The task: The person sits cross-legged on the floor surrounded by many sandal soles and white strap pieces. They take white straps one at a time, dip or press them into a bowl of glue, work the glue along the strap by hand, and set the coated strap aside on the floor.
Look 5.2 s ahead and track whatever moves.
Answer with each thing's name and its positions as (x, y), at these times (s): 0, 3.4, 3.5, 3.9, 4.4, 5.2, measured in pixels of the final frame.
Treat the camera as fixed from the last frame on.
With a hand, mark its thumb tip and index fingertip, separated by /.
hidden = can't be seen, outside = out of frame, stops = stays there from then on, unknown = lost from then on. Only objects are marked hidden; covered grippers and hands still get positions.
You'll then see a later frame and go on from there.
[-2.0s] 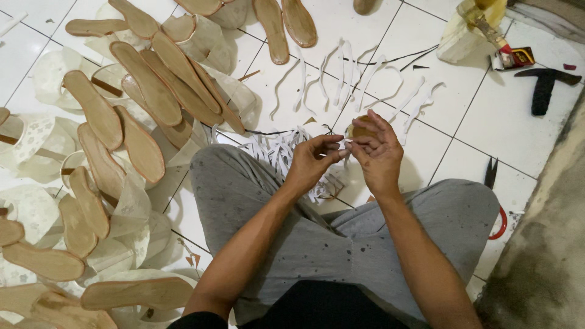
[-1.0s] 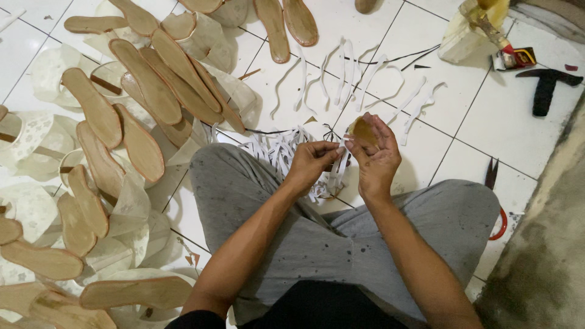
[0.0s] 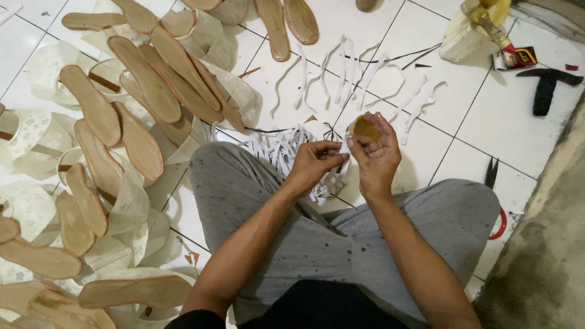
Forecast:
bunch of white straps: (344, 154) (357, 159) (357, 158) (357, 159) (356, 161) (351, 158)
right hand: (350, 141)/(375, 113) (362, 145)/(397, 114) (362, 146)/(396, 115) (359, 147)/(393, 115) (359, 147)/(395, 114) (360, 146)/(390, 117)

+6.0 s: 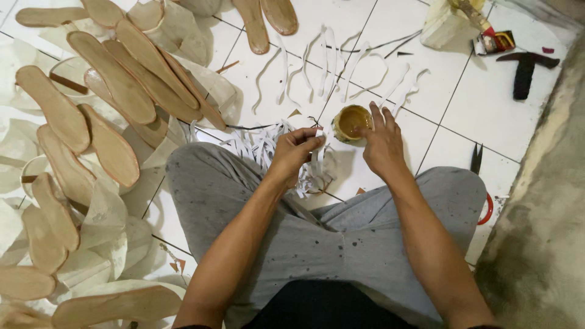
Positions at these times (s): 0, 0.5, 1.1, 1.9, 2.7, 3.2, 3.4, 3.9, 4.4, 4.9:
bunch of white straps: (320, 146) (318, 146) (318, 147) (319, 145) (312, 134) (333, 142) (333, 140) (338, 147) (323, 142) (320, 145)
left hand: (321, 140)/(323, 132) (320, 137)/(320, 132) (319, 139)/(316, 130) (318, 134)/(311, 115) (273, 116)/(247, 103) (329, 146)/(331, 132) (327, 147)/(330, 137) (335, 152)/(335, 146) (320, 137)/(319, 131) (318, 138)/(319, 128)
right hand: (375, 143)/(357, 130) (353, 142)/(326, 120) (352, 144)/(326, 137) (342, 140)/(341, 107) (333, 139)/(344, 109) (336, 142)/(351, 104) (337, 140)/(356, 104) (340, 136)/(364, 103) (373, 144)/(355, 123) (354, 142)/(331, 122)

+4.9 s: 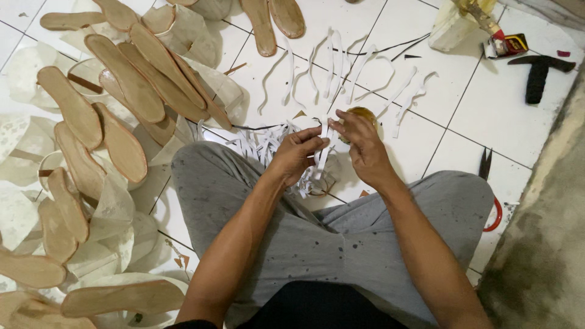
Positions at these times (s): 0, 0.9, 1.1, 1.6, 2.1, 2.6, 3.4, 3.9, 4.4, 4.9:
bunch of white straps: (324, 146) (325, 144) (323, 143) (318, 139) (331, 139) (435, 120) (431, 112) stops
left hand: (322, 140)/(324, 130) (326, 140)/(322, 126) (321, 132)/(307, 110) (312, 126)/(294, 103) (317, 129)/(310, 109) (303, 129)/(304, 115) (293, 129)/(293, 114) (294, 138)/(295, 135) (283, 119)/(274, 102) (279, 113)/(274, 96)
right hand: (357, 144)/(334, 123) (359, 141)/(340, 117) (330, 149)/(359, 102) (320, 153)/(354, 103) (339, 142)/(382, 95) (445, 106)/(508, 78) (433, 102)/(476, 73) (357, 119)/(366, 91) (314, 155)/(321, 113) (307, 170)/(312, 124)

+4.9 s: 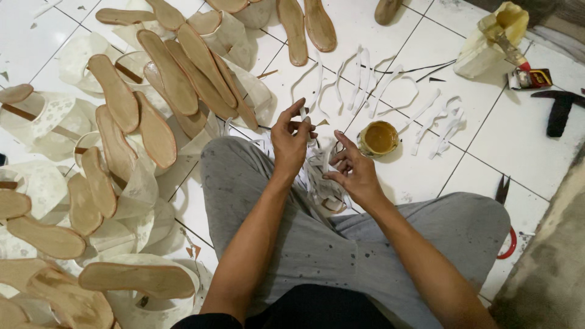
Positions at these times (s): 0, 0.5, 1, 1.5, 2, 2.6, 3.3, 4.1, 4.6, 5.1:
bunch of white straps: (313, 146) (351, 156) (357, 155) (349, 155) (357, 157) (362, 154) (359, 159) (351, 159) (341, 156) (343, 159)
left hand: (307, 119)/(304, 103) (348, 149)/(352, 138) (355, 156)/(357, 141) (343, 145)/(344, 126) (352, 153)/(358, 142) (354, 157)/(363, 143) (358, 154)/(363, 158) (351, 156)/(352, 150) (343, 150)/(344, 143) (345, 152)/(346, 142)
right hand: (326, 176)/(337, 133) (355, 156)/(369, 124) (371, 147)/(387, 122) (367, 150)/(381, 124) (367, 149)/(382, 126) (375, 143)/(393, 120) (366, 147)/(383, 125) (382, 145)/(389, 124) (400, 164)/(383, 149) (384, 157)/(352, 133)

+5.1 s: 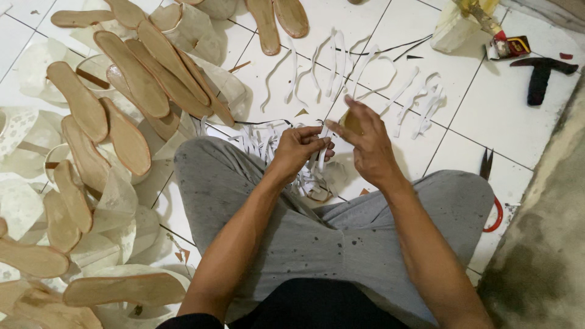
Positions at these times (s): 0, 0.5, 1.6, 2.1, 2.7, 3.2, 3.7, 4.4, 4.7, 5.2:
bunch of white straps: (323, 146) (318, 145) (340, 143) (338, 142) (339, 143) (341, 146) (335, 146) (329, 149) stops
left hand: (324, 139)/(325, 129) (317, 126)/(307, 108) (333, 141)/(337, 126) (335, 144)/(337, 136) (335, 144)/(339, 139) (336, 145)/(341, 139) (332, 139)/(338, 140) (327, 137)/(331, 138) (329, 139)/(334, 143) (327, 140)/(329, 137)
right hand: (363, 141)/(327, 120) (335, 140)/(348, 101) (339, 138)/(353, 103) (340, 137)/(361, 103) (342, 134)/(365, 102) (343, 134)/(363, 105) (344, 135)/(360, 105) (339, 136)/(357, 105) (338, 136)/(357, 105) (370, 135)/(362, 108)

